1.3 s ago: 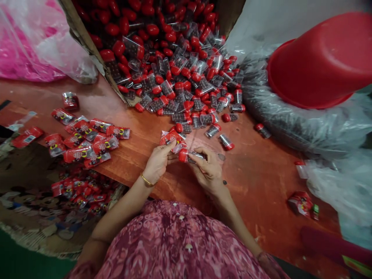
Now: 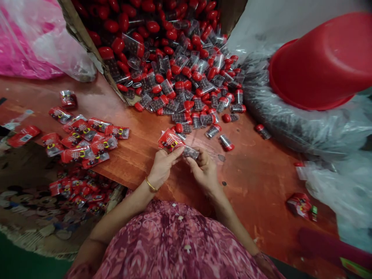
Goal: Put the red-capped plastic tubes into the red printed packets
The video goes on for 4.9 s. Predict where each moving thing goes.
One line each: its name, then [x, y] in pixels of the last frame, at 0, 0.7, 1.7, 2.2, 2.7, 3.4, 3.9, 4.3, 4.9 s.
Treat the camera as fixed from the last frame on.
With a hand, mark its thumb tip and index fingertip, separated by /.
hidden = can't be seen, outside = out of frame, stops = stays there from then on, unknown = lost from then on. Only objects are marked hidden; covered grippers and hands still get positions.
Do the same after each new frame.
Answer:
red-capped plastic tube: [187, 151] [184, 155] [175, 162] [165, 161] hidden hidden hidden hidden hidden
red printed packet: [171, 142] [174, 142] [163, 155] [161, 155] [97, 160] stops
red printed packet: hidden hidden hidden hidden hidden [172, 145] [178, 144] [188, 153] [185, 153]
red-capped plastic tube: [183, 129] [183, 129] [183, 129] [183, 129] [187, 135] [197, 149] stops
left hand: [186, 148]/[182, 149] [185, 150]/[187, 155] [178, 156]/[184, 156] [171, 160]/[178, 167] [141, 144]/[149, 142] [175, 151]/[177, 147] [179, 150]/[173, 157] [180, 151]/[174, 144] [190, 153]/[184, 157]
right hand: [188, 158]/[189, 151] [184, 160]/[184, 163] [175, 168]/[175, 170] [166, 168]/[170, 176] [183, 139]/[184, 129] [189, 153]/[187, 152] [188, 149]/[185, 158] [199, 152]/[196, 163] [207, 148]/[206, 138]

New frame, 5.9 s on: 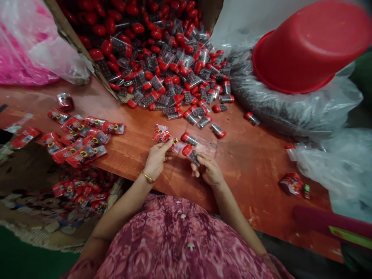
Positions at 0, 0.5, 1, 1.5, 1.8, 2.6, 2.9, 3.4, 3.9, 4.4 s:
red-capped plastic tube: [191, 155] [189, 160] [187, 158] [184, 154] [180, 149] hidden hidden hidden hidden hidden
red printed packet: [176, 146] [175, 145] [174, 145] [174, 142] [173, 139] [119, 131] stops
red-capped plastic tube: [189, 139] [189, 139] [189, 139] [189, 139] [189, 139] [190, 142] [192, 144] [194, 140] [194, 140] [197, 147]
red printed packet: hidden hidden hidden hidden hidden hidden hidden [178, 136] [174, 144] [172, 139]
left hand: [177, 138]/[174, 146] [174, 140]/[172, 148] [179, 146]/[177, 150] [183, 149]/[179, 148] [182, 147]/[180, 153] [138, 133]/[145, 134] [171, 143]/[173, 141] [174, 137]/[174, 133] [177, 140]/[172, 148] [174, 135]/[171, 143]
right hand: [197, 157]/[192, 159] [191, 161]/[188, 161] [191, 160]/[188, 162] [188, 157]/[185, 156] [184, 151]/[181, 153] [187, 144]/[189, 137] [189, 146]/[191, 139] [178, 142]/[177, 148] [182, 145]/[184, 153] [195, 151]/[192, 150]

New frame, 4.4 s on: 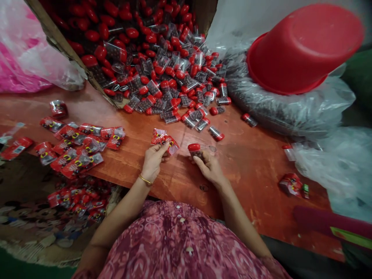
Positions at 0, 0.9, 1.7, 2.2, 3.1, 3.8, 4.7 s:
red-capped plastic tube: [195, 152] [187, 164] [186, 164] [185, 157] hidden hidden hidden
red printed packet: [170, 144] [174, 148] [176, 149] [173, 151] [130, 140] [111, 134] [111, 134]
red-capped plastic tube: [216, 133] [216, 133] [216, 133] [216, 133] [216, 133] [200, 145] [208, 149]
left hand: [172, 142]/[169, 149] [177, 144]/[173, 153] [178, 147]/[174, 155] [185, 153]/[181, 153] [136, 136]/[142, 139] [168, 146]/[169, 143] [177, 138]/[177, 139]
right hand: [194, 156]/[191, 155] [191, 159]/[190, 172] [191, 159]/[192, 174] [192, 155]/[188, 164] [200, 137]/[202, 136] [196, 154]/[191, 150] [192, 149]/[188, 147]

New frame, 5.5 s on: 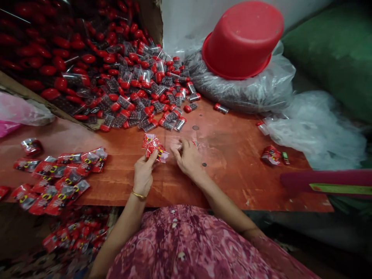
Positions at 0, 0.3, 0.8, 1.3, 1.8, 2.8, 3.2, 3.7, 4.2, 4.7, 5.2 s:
red-capped plastic tube: [187, 145] [195, 153] [189, 167] [182, 163] [172, 158] [146, 152] [149, 153] [147, 154] hidden hidden hidden
red printed packet: [159, 153] [164, 155] [170, 156] [170, 156] [161, 151] [140, 146] [145, 148] [145, 149] [92, 156] [90, 164] [90, 164]
red-capped plastic tube: hidden hidden hidden hidden hidden hidden hidden hidden hidden [203, 129] [204, 143]
red-capped plastic tube: hidden hidden hidden hidden hidden hidden hidden hidden hidden [187, 129] [190, 137]
red-capped plastic tube: hidden hidden hidden hidden hidden hidden hidden hidden hidden [192, 121] [195, 129]
left hand: [160, 150]/[158, 152] [165, 150]/[163, 153] [171, 151]/[170, 156] [177, 155]/[175, 156] [171, 152]/[168, 153] [151, 149]/[154, 150] [152, 149]/[157, 152] [151, 151]/[159, 156] [68, 166]/[87, 158] [156, 150]/[157, 144] [154, 150]/[156, 146]
right hand: [173, 149]/[177, 146] [190, 158]/[194, 152] [194, 165]/[188, 164] [185, 160]/[181, 159] [177, 158]/[180, 159] [155, 156]/[157, 155] [158, 152]/[161, 153] [152, 153]/[156, 154] [148, 118]/[154, 104] [177, 132]/[174, 126] [167, 148]/[165, 147]

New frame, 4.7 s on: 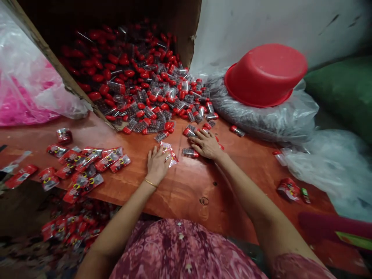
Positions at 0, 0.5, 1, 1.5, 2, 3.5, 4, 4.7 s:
red-capped plastic tube: [190, 153] [190, 153] [190, 153] [190, 153] [199, 166] [193, 169] [184, 166] [180, 165]
red printed packet: hidden [169, 156] [177, 152] [175, 161] [175, 163] [180, 161] [171, 156] [170, 158]
red-capped plastic tube: [219, 147] [220, 160] stops
red-capped plastic tube: [202, 143] [205, 151] stops
red-capped plastic tube: [209, 137] [212, 145] stops
left hand: [170, 159]/[171, 153] [169, 158]/[171, 154] [175, 161]/[176, 165] [178, 162]/[176, 164] [175, 160]/[172, 164] [190, 169]/[188, 167] [185, 162]/[183, 166] [174, 160]/[175, 164]
right hand: [192, 145]/[189, 138] [183, 159]/[180, 158] [183, 159]/[178, 162] [183, 160]/[180, 167] [198, 172]/[202, 163] [190, 169]/[189, 168] [191, 170]/[189, 170] [189, 165]/[190, 168]

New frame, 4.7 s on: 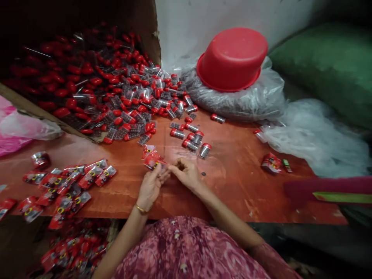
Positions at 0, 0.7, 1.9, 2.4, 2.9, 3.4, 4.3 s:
red-capped plastic tube: [205, 150] [200, 159] [206, 157] [200, 162] [189, 172] [180, 168] hidden
red printed packet: hidden [155, 156] [178, 158] [173, 160] [173, 163] [163, 162] [112, 172]
left hand: [157, 161]/[160, 165] [158, 162]/[159, 158] [175, 159]/[171, 161] [171, 159]/[170, 163] [174, 161]/[172, 165] [177, 161]/[175, 163] [116, 167]/[128, 168]
right hand: [173, 163]/[176, 165] [194, 164]/[194, 158] [190, 159]/[187, 162] [201, 166]/[201, 165] [191, 173]/[190, 171] [180, 168]/[179, 167] [176, 154]/[180, 151]

